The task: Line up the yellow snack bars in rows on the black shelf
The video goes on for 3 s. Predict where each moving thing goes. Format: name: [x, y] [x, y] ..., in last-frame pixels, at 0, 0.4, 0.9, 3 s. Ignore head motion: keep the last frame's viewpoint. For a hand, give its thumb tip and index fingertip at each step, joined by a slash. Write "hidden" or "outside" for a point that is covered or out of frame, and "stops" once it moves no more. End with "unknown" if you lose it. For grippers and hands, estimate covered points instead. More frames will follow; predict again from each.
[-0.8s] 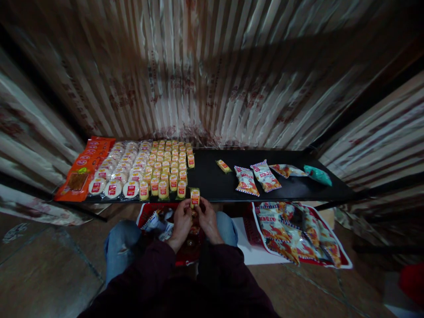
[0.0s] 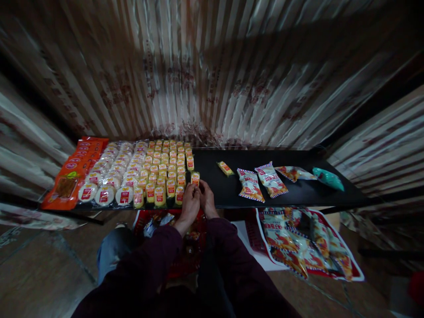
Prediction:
yellow snack bar with red label: [195, 180] [194, 176] [192, 170] [190, 170]
left hand: [197, 192]/[199, 186] [198, 188]/[199, 181] [200, 182]/[199, 176] [200, 183]/[201, 180]
right hand: [196, 187]/[196, 180] [196, 182]/[196, 175] [195, 178]/[194, 170] [200, 177]/[197, 174]

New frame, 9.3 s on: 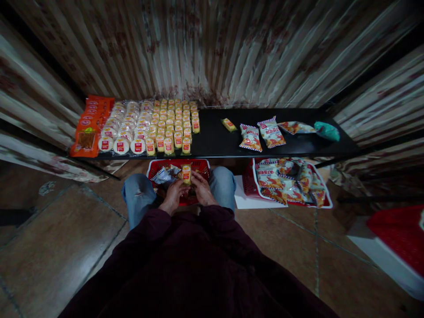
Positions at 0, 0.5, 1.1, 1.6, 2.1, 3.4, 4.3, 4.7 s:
yellow snack bar with red label: [186, 175] [186, 174] [186, 172] [191, 166] [201, 152] [200, 128] stops
left hand: [184, 180]/[185, 180] [184, 180]/[186, 179] [183, 179]/[186, 177] [190, 173]/[188, 173] [200, 160]/[200, 159] [204, 145]/[203, 134] [201, 145]/[201, 133] [201, 145]/[200, 132]
right hand: [190, 177]/[190, 173] [191, 176]/[191, 171] [190, 175]/[190, 170] [194, 169]/[194, 165] [202, 157]/[202, 153] [201, 133]/[201, 129] stops

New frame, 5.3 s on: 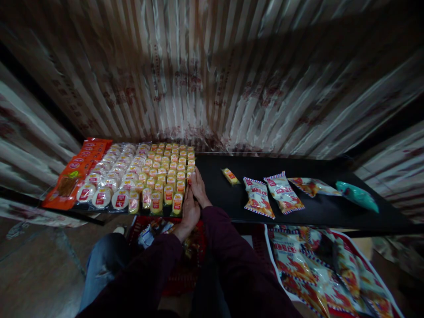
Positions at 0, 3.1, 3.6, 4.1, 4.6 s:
left hand: [195, 202]/[194, 183] [175, 229]/[174, 210] [176, 224]/[177, 214] [175, 222]/[178, 213] [178, 213]/[180, 202]
right hand: [194, 172]/[193, 166] [181, 209]/[176, 204] [181, 212]/[181, 208] [182, 212]/[184, 210] [184, 204]/[186, 198]

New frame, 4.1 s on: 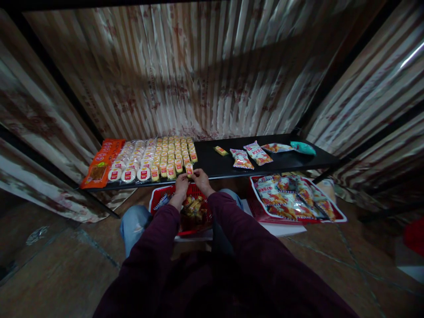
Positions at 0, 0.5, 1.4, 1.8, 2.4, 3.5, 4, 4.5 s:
left hand: [188, 179]/[189, 174] [189, 176]/[189, 169] [188, 173]/[188, 167] [187, 177]/[190, 169] [188, 178]/[191, 168] [185, 182]/[189, 174] [176, 182]/[176, 174] [174, 181]/[175, 173]
right hand: [192, 175]/[193, 173] [192, 171]/[192, 166] [190, 170]/[190, 166] [190, 169]/[190, 165] [190, 169]/[190, 163] [193, 174]/[194, 167] [183, 176]/[180, 172] [179, 178]/[174, 173]

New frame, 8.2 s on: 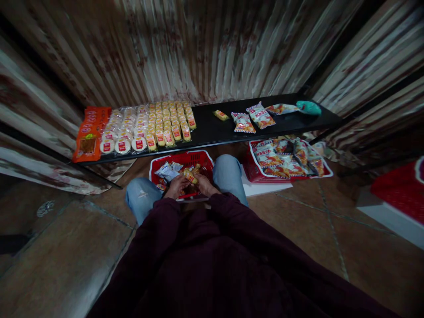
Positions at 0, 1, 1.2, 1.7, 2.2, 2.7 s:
yellow snack bar with red label: [190, 177] [193, 175] [195, 171] [194, 168] [192, 168] [189, 170]
left hand: [187, 175]/[187, 176] [187, 177]/[184, 174] [188, 176]/[188, 172] stops
right hand: [192, 173]/[191, 174] [195, 176]/[194, 172] [197, 174]/[196, 170] [197, 172]/[195, 165] [195, 172]/[193, 165] [192, 174]/[190, 166]

